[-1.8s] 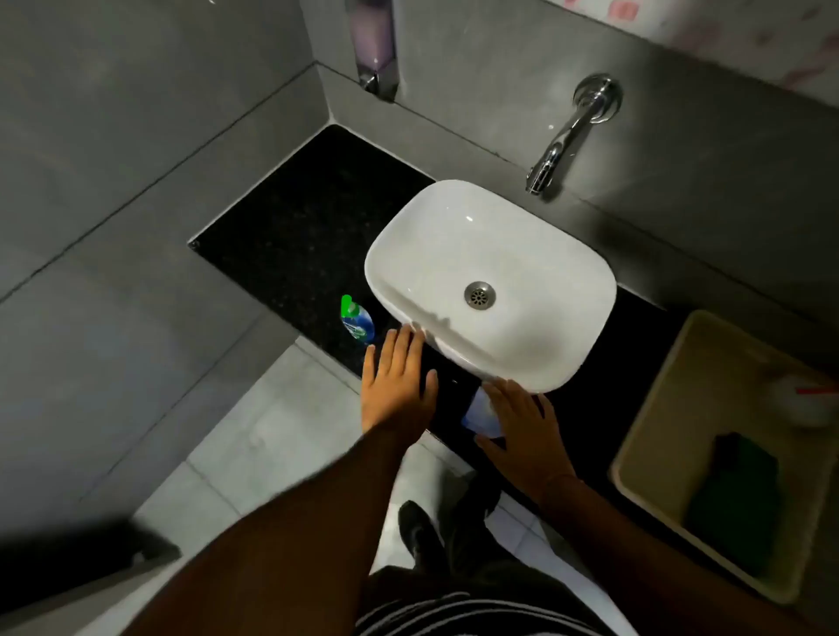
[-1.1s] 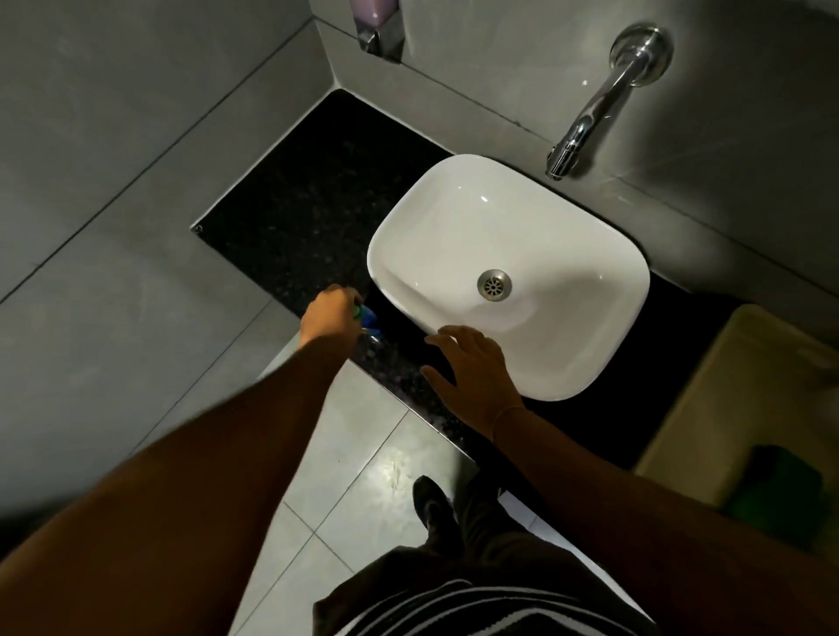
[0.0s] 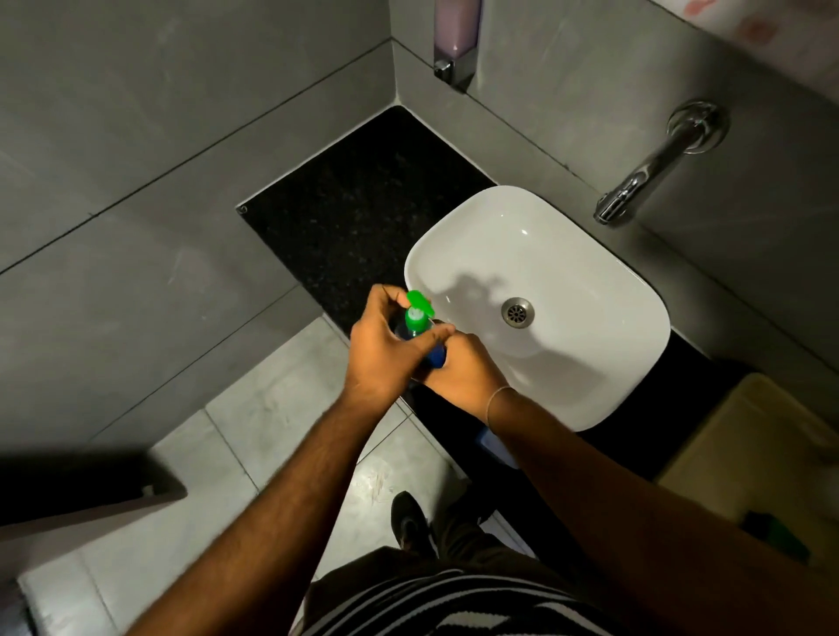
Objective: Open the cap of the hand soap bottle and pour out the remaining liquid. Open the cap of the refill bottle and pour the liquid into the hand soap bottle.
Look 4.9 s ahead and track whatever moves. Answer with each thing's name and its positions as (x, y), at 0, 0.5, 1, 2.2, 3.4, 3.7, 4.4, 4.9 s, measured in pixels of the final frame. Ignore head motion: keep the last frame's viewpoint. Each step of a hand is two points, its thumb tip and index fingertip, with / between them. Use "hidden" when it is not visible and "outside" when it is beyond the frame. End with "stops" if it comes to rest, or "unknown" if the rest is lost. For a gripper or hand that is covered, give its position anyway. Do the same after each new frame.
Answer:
small blue hand soap bottle: (429, 346) (428, 341) (439, 336) (456, 316) (375, 321) stops
green pump head with tube: (418, 312) (405, 321) (421, 298) (403, 366) hidden hidden (420, 370) (420, 370)
large translucent refill bottle: (496, 446) (496, 446) (496, 446) (496, 446) (496, 446) (496, 446) (496, 446) (516, 449)
left hand: (449, 333)/(415, 306) (452, 331)/(428, 277) (446, 314)/(440, 291) (420, 366)/(407, 370) (360, 383)/(328, 361) (364, 387)/(336, 358) (510, 401)/(505, 355) (509, 448)/(526, 419)
right hand: (410, 364)/(413, 336) (413, 361)/(410, 336) (425, 352)/(431, 313) (448, 333)/(455, 297) (367, 334)/(377, 319) (367, 339)/(381, 313) (517, 414)/(529, 380) (498, 469)/(516, 426)

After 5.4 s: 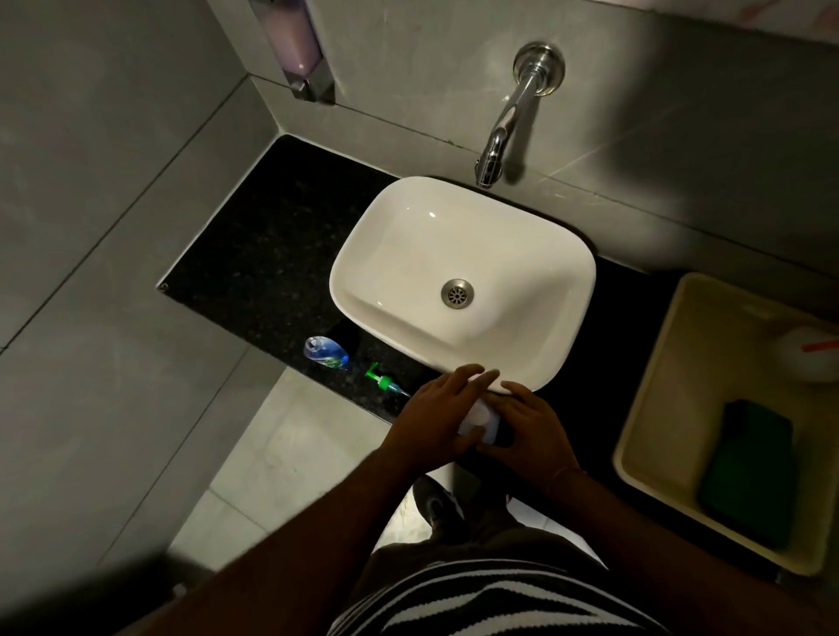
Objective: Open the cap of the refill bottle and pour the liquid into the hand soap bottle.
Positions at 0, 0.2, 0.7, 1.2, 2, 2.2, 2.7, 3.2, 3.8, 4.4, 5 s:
small blue hand soap bottle: (326, 353) (326, 353) (326, 353) (326, 353) (326, 353) (326, 353) (326, 353) (326, 353) (321, 352) (355, 360) (397, 367)
large translucent refill bottle: (481, 421) (492, 423) (484, 421) (488, 426) (478, 420) (478, 420) (485, 424) (489, 427) (470, 393) (463, 372) (462, 362)
small white round cap: hidden hidden hidden hidden (424, 423) (437, 432) (454, 440) (464, 433) stops
left hand: (483, 425)/(493, 369) (502, 418)/(503, 388) (489, 423)/(471, 399) (500, 428)/(489, 395) (434, 424)/(427, 412) (440, 434)/(437, 418) (460, 444)/(453, 421) (419, 422)/(395, 416) (349, 351)/(297, 341) (379, 372)/(337, 334) (416, 384)/(383, 343)
right hand: (477, 445)/(484, 400) (478, 444)/(484, 407) (480, 441)/(480, 396) (476, 440)/(480, 401) (482, 448)/(504, 412) (477, 460)/(500, 410) (473, 448)/(490, 411) (476, 459)/(490, 419) (451, 422)/(478, 387) (448, 390)/(471, 359) (448, 371)/(464, 331)

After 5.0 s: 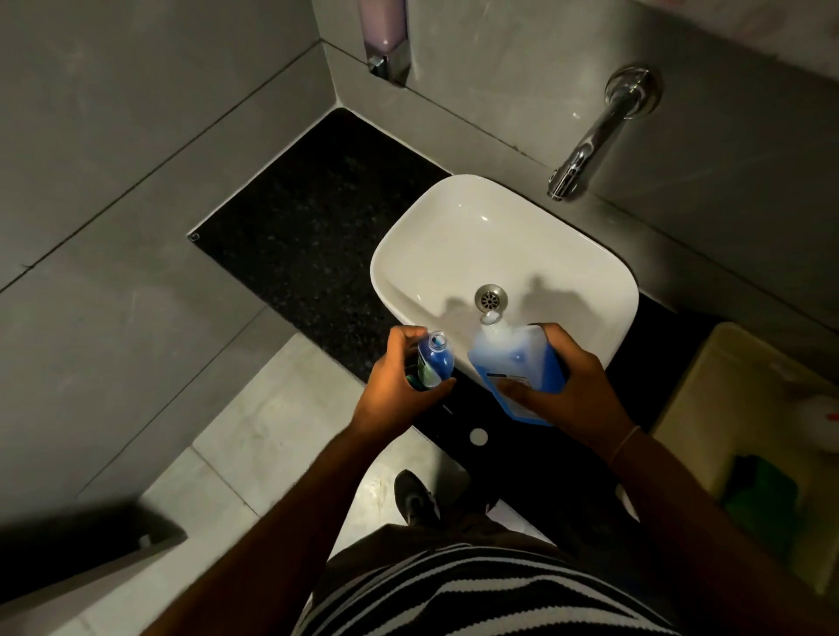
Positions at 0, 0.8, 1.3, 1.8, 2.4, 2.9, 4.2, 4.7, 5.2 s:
small blue hand soap bottle: (431, 361) (437, 368) (437, 372) (445, 373) stops
large translucent refill bottle: (516, 368) (524, 379) (527, 382) (527, 383) (532, 385) stops
left hand: (452, 381)/(425, 334) (459, 388)/(437, 333) (459, 393)/(444, 335) (467, 394)/(447, 337) (474, 391)/(452, 340) (479, 386)/(458, 336) (471, 394)/(451, 344) (476, 391)/(452, 343) (477, 387)/(454, 341)
right hand: (503, 374)/(519, 337) (505, 396)/(524, 352) (509, 404)/(522, 353) (508, 405)/(520, 354) (515, 408)/(523, 359) stops

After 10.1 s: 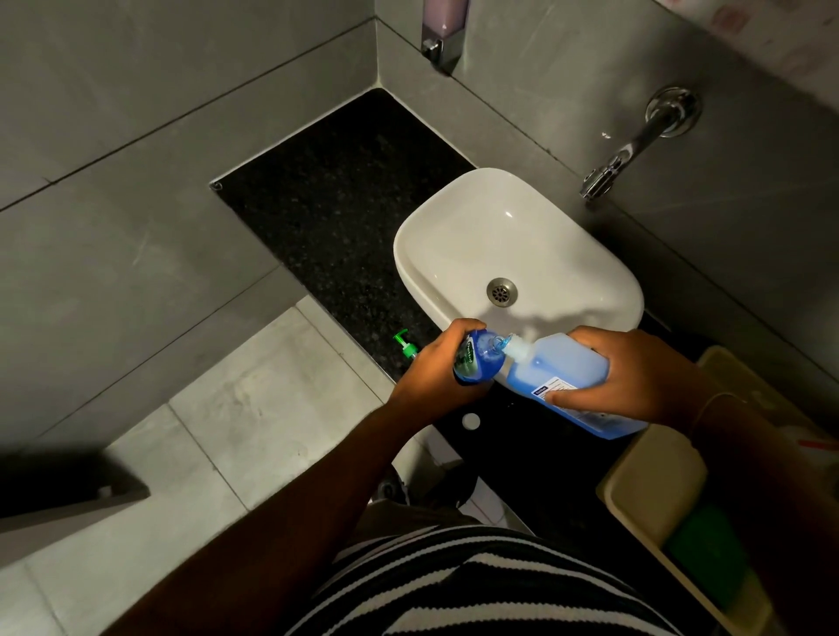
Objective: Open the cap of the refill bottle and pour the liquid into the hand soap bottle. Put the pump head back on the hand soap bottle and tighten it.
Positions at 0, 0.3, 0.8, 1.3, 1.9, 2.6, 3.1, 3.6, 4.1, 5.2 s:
small blue hand soap bottle: (480, 357) (480, 356) (477, 359) (468, 360) (445, 358) (387, 303) (381, 293) (383, 301) stops
large translucent refill bottle: (568, 379) (566, 379) (556, 377) (536, 377) (522, 395) (515, 408) (512, 417) (517, 419) (515, 417) (517, 405)
left hand: (490, 380)/(481, 328) (491, 381)/(482, 330) (490, 382)/(477, 333) (479, 385)/(465, 338) (465, 381)/(444, 332) (406, 324)/(380, 286) (399, 315)/(373, 280) (400, 320)/(377, 287) (402, 324)/(377, 291) (411, 360)/(418, 355)
right hand: (551, 398)/(559, 354) (548, 400)/(556, 355) (543, 391)/(555, 345) (524, 393)/(543, 346) (513, 417)/(530, 374) (503, 434)/(521, 402) (496, 446)/(513, 411) (497, 448)/(520, 418) (496, 448)/(519, 400) (547, 332)/(583, 306)

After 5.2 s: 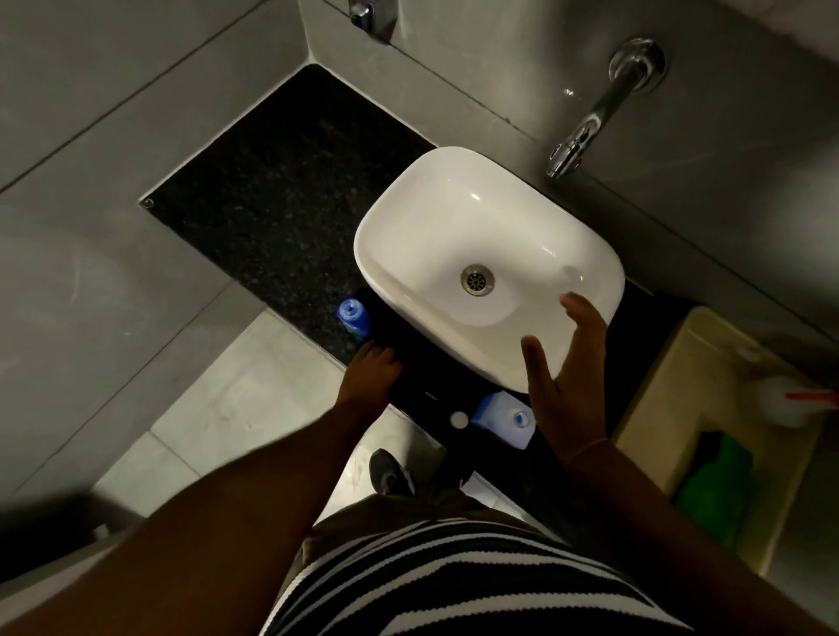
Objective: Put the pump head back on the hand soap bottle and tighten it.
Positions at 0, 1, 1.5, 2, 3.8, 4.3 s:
green pump head with tube: hidden (308, 340) (284, 325) (295, 305) (341, 309) hidden
left hand: (391, 369)/(398, 360) (320, 335)/(310, 316) (300, 330)/(296, 313) (312, 309)/(304, 293) (348, 316)/(336, 310) (364, 320)/(366, 298)
right hand: (529, 337)/(563, 301) (377, 340)/(380, 323) (350, 330)/(365, 295) (347, 333)/(344, 311) (352, 331)/(349, 309) (364, 313)/(358, 308)

